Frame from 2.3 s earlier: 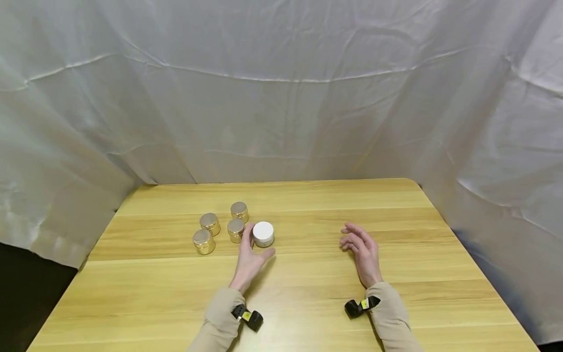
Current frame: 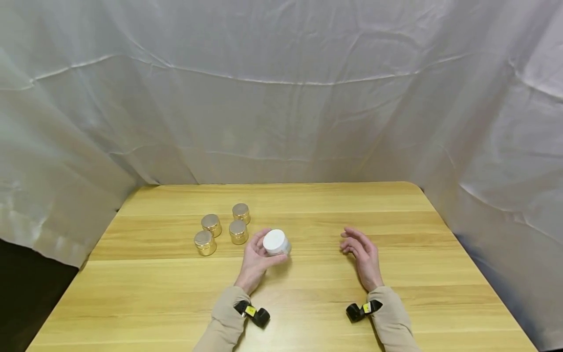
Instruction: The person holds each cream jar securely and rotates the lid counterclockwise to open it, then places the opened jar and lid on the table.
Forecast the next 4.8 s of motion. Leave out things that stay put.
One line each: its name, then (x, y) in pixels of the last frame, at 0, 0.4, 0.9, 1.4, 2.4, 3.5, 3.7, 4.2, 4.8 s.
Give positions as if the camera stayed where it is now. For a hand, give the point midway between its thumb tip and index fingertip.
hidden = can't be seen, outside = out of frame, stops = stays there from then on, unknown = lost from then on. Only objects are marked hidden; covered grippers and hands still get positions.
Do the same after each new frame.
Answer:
white cream jar body: (280, 248) (280, 247) (275, 245) (280, 244) (293, 251) stops
white round jar lid: (274, 240) (274, 238) (273, 234) (281, 234) (299, 243) stops
left hand: (280, 244) (282, 246) (279, 242) (282, 238) (293, 242) stops
right hand: (349, 234) (349, 234) (349, 234) (349, 234) (303, 241) (293, 248) stops

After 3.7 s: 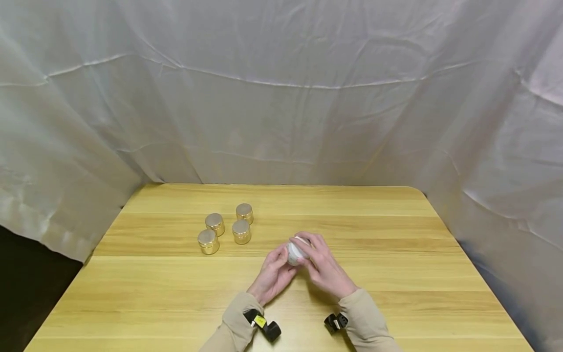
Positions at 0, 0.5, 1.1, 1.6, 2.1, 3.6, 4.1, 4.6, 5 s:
right hand: (296, 249) (295, 248) (295, 248) (298, 251) (302, 243) stops

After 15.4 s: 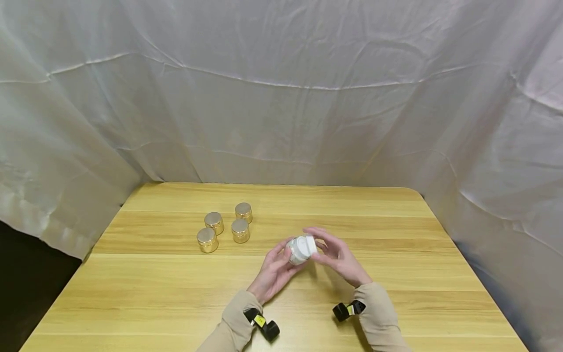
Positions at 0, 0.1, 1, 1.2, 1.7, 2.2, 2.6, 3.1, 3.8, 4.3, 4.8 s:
white cream jar body: (297, 252) (298, 251) (298, 254) (299, 253) (299, 254) (298, 254) (298, 254) (297, 252) (311, 246) (319, 235) (323, 232)
white round jar lid: (309, 245) (316, 245) (341, 235) stops
left hand: (296, 244) (297, 244) (302, 252) (302, 252) (302, 254) (302, 255) (303, 255) (300, 250) (314, 244) (322, 233) (325, 230)
right hand: (310, 244) (315, 242) (345, 234) (346, 235) (346, 233) (346, 234) (348, 233) (349, 233) (352, 235) (351, 241) (349, 241)

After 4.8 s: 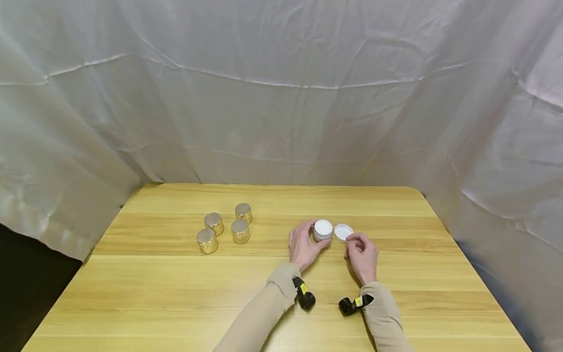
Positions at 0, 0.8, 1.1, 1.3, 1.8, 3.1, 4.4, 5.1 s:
left hand: (326, 230) (328, 230) (328, 230) (323, 230) (268, 231) (241, 231) stops
right hand: (350, 241) (348, 240) (347, 240) (346, 240) (343, 239) (334, 242) stops

